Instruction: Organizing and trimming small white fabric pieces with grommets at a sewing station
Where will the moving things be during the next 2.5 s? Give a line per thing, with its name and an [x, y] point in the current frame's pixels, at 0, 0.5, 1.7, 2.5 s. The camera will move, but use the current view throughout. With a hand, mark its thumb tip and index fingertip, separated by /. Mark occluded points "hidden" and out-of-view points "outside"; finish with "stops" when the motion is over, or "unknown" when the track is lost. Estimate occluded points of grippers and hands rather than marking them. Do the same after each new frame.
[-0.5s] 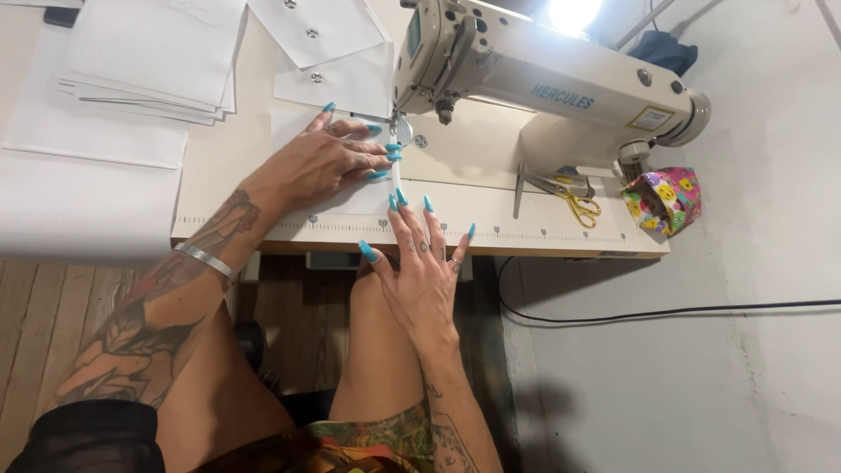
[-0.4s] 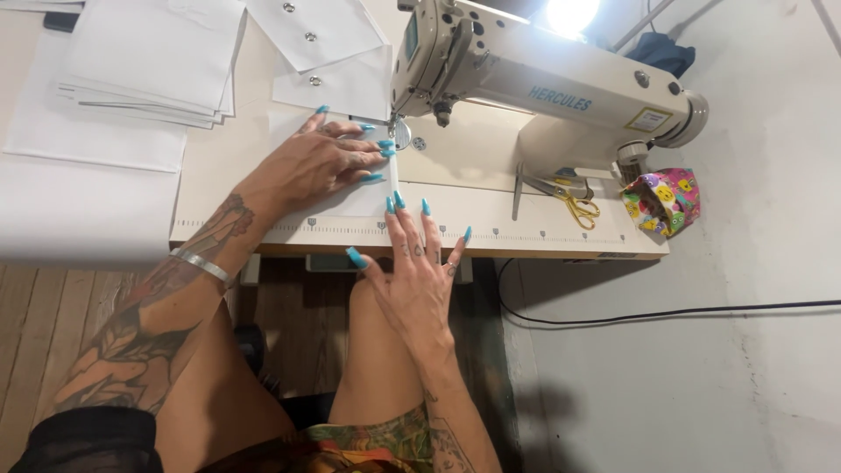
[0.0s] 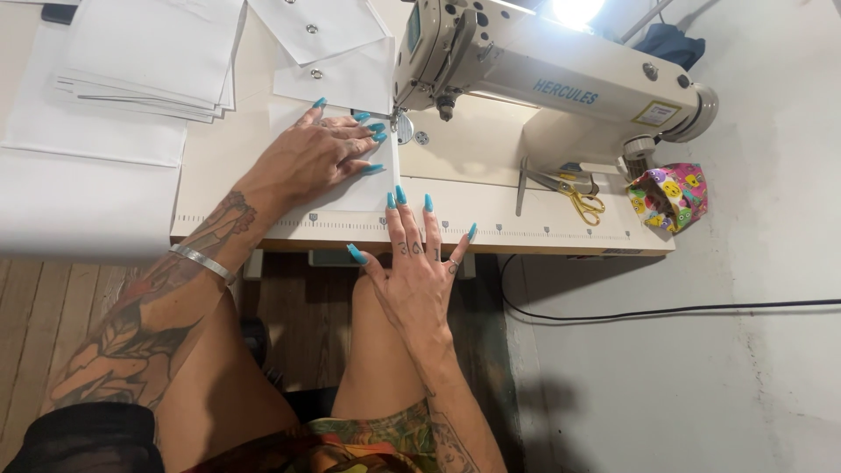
white fabric piece with folded hem: [342, 163] [342, 154] [339, 147] [333, 123]
left hand: [371, 165]/[377, 142] [366, 159]/[387, 160] [368, 156]/[382, 150] [359, 125]/[371, 118]
right hand: [355, 254]/[391, 206] [361, 248]/[389, 200] [357, 235]/[389, 189] [351, 211]/[379, 166]

